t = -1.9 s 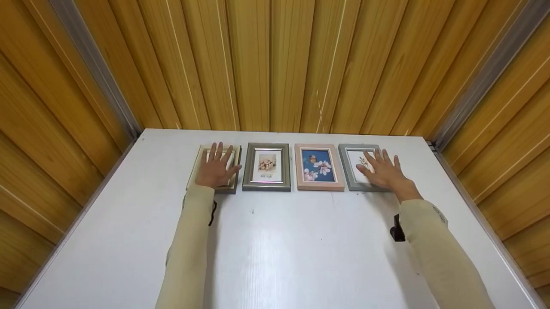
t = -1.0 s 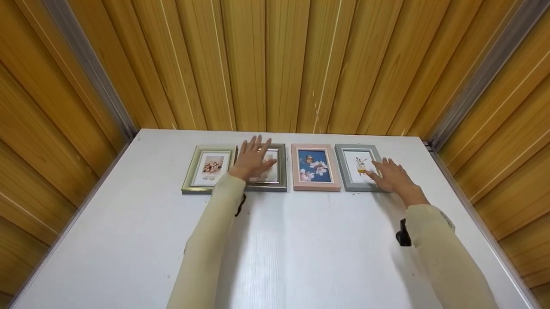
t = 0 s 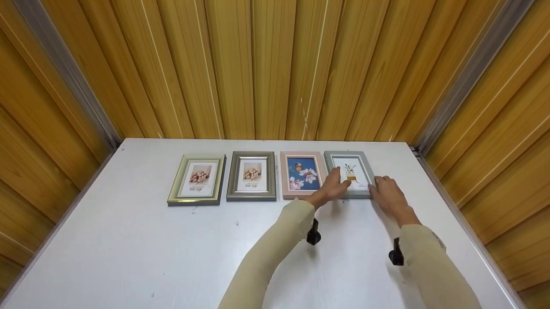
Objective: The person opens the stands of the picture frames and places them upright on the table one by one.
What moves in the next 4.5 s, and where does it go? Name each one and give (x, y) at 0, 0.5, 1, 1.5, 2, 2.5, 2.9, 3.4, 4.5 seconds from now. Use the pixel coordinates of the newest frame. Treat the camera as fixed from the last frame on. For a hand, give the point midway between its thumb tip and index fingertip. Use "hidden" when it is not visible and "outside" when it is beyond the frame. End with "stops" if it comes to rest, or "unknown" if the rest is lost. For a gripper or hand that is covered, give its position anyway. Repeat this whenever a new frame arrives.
gray-green picture frame with potted plant print: (350, 174) (351, 173) (354, 176) (359, 176) (350, 166) (325, 158) (307, 159) (299, 158) (299, 161)
left hand: (349, 176) (347, 179) (353, 182) (356, 178) (338, 166) (310, 166) (293, 165) (289, 165) (303, 165)
right hand: (378, 185) (377, 187) (382, 190) (388, 188) (379, 178) (354, 170) (335, 170) (324, 173) (312, 177)

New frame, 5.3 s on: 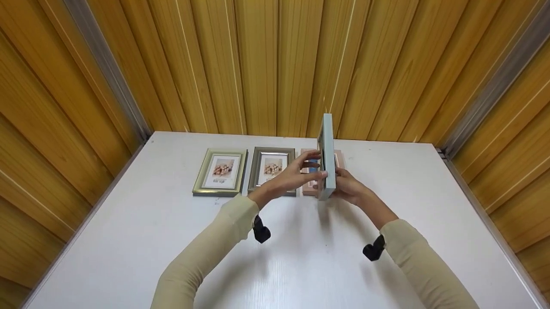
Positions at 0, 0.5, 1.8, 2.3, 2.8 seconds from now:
left hand: (328, 165) (325, 169) (314, 165) (314, 154) (316, 157)
right hand: (326, 175) (326, 176) (332, 176) (330, 175) (343, 169)

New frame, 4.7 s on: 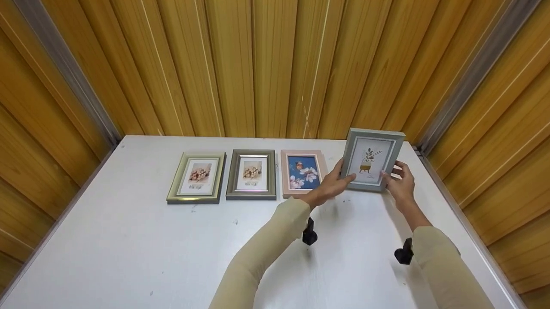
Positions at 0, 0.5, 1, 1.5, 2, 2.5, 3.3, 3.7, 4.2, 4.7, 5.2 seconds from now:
pink picture frame with blue floral print: (304, 173) (304, 173) (304, 173) (304, 173) (304, 173) (304, 173) (305, 176) (306, 174) (297, 172) (292, 176) (293, 176)
left hand: (354, 167) (354, 174) (350, 174) (321, 174) (296, 173) (297, 175) (299, 171) (293, 165) (281, 166) stops
right hand: (393, 169) (392, 169) (399, 177) (379, 201) (338, 199) (326, 196) (332, 194) (333, 194) (325, 195) (318, 190) (313, 194)

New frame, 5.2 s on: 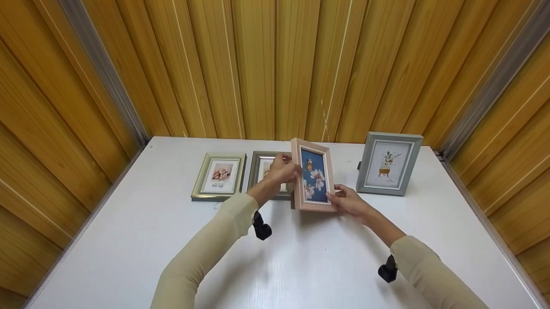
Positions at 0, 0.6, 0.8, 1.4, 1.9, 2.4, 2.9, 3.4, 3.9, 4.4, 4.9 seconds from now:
pink picture frame with blue floral print: (313, 176) (319, 175) (321, 175) (328, 170) (331, 168) (330, 169) (330, 170) (334, 171) (334, 172) (325, 169) (320, 169)
left hand: (302, 166) (320, 167) (324, 167) (332, 165) (330, 178) (330, 182) (327, 183) (317, 178) (317, 180) (321, 165) (308, 164)
right hand: (331, 195) (329, 194) (329, 194) (332, 193) (329, 193) (327, 194) (330, 196) (331, 197) (332, 193) (335, 189) (338, 185)

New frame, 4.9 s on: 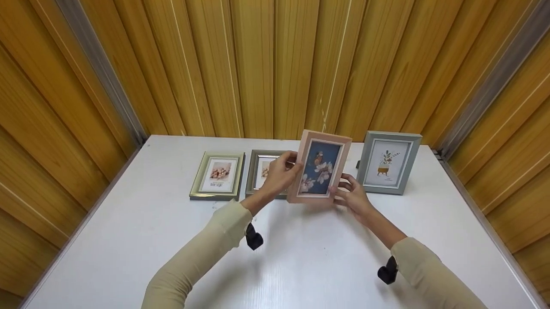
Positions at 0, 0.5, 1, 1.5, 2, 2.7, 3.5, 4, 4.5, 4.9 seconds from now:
pink picture frame with blue floral print: (319, 168) (318, 167) (321, 160) (326, 157) stops
left hand: (307, 163) (301, 163) (304, 155) (309, 153) (313, 153) (299, 170) (262, 167) (262, 169) stops
right hand: (337, 184) (340, 182) (348, 174) (353, 174) (356, 177) (350, 187) (301, 193) (292, 195) (294, 195) (302, 192)

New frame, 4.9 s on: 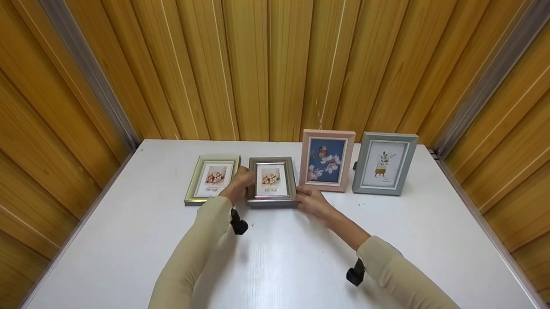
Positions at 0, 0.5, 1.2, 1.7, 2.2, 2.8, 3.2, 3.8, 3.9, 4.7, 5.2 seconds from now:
silver-gray picture frame with bouquet print: (271, 180) (273, 183) (274, 183) (280, 180) (291, 182) (293, 180) (296, 180) (307, 181) (308, 181) (314, 178) (316, 180)
left hand: (256, 176) (253, 178) (253, 187) (259, 184) (270, 182) (278, 176) (286, 172) (308, 176) (310, 176) (314, 197) (303, 193)
right hand: (299, 195) (303, 197) (304, 196) (311, 193) (320, 196) (319, 193) (312, 196) (308, 205) stops

